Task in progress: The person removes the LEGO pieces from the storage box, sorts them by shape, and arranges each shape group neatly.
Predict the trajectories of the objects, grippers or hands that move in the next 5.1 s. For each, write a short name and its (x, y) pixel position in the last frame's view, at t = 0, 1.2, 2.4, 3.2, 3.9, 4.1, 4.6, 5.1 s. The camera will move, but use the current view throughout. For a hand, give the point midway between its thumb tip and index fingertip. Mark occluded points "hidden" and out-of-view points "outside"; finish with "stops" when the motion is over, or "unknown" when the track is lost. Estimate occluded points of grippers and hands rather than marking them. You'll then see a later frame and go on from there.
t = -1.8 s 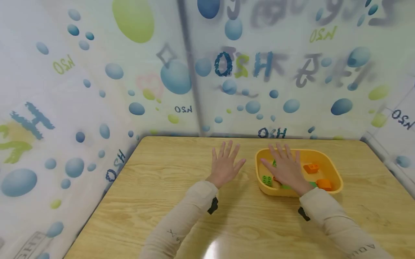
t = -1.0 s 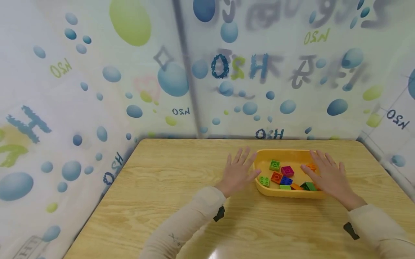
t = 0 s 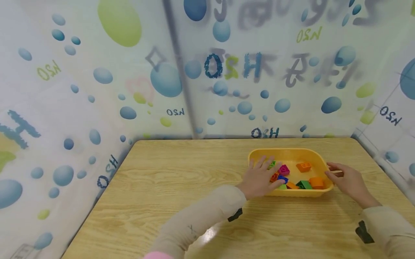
left hand: (280, 173) (307, 180) (318, 181) (316, 183) (314, 184) (314, 184) (312, 178) (312, 177)

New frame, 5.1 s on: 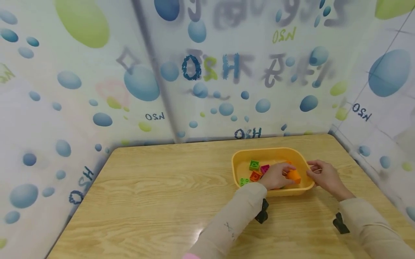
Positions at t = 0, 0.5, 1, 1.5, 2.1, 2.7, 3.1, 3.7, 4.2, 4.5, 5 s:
orange sloped LEGO brick: (294, 176) (290, 176) (294, 182) (299, 198) (303, 213) stops
left hand: (293, 176) (290, 176) (294, 183) (300, 199) (304, 214) (304, 216) (304, 215) (306, 213) (303, 213) stops

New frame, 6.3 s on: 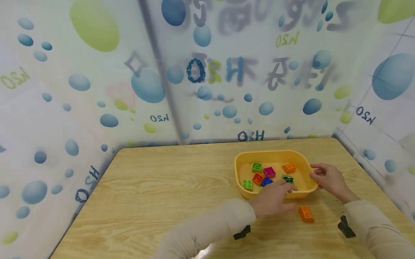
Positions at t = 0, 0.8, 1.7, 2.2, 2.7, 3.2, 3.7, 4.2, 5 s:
dark green sloped LEGO brick: (288, 181) (288, 181) (287, 181) (285, 182) (284, 182) (281, 178) (282, 177) (284, 182) (284, 214)
left hand: (294, 199) (283, 176) (290, 182) (284, 184) (283, 182) (281, 179) (282, 178) (282, 183) (282, 215)

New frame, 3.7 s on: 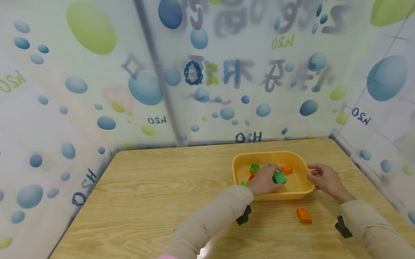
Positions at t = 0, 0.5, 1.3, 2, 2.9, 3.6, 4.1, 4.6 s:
dark green sloped LEGO brick: (279, 178) (281, 183) (282, 215) (284, 222) (285, 217) stops
left hand: (279, 179) (280, 184) (280, 216) (280, 223) (282, 218) (284, 217) (278, 216) (267, 188)

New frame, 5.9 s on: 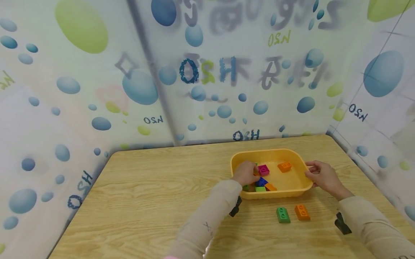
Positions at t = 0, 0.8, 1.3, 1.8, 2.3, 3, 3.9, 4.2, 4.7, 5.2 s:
orange sloped LEGO brick: (255, 173) (256, 175) (253, 173) (254, 176) (257, 188) (261, 215) (262, 217) stops
left hand: (256, 176) (253, 178) (251, 177) (252, 178) (253, 188) (257, 217) (259, 219) (260, 219) (262, 217) (264, 211)

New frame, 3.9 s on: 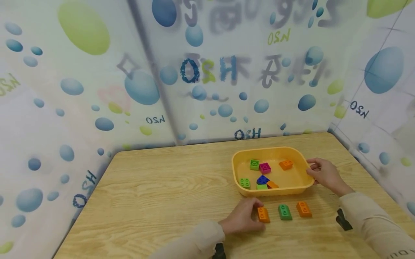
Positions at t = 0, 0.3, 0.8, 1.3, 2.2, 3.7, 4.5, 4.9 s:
left hand: (261, 217) (261, 216) (263, 215) (266, 208) (273, 180) (272, 185) stops

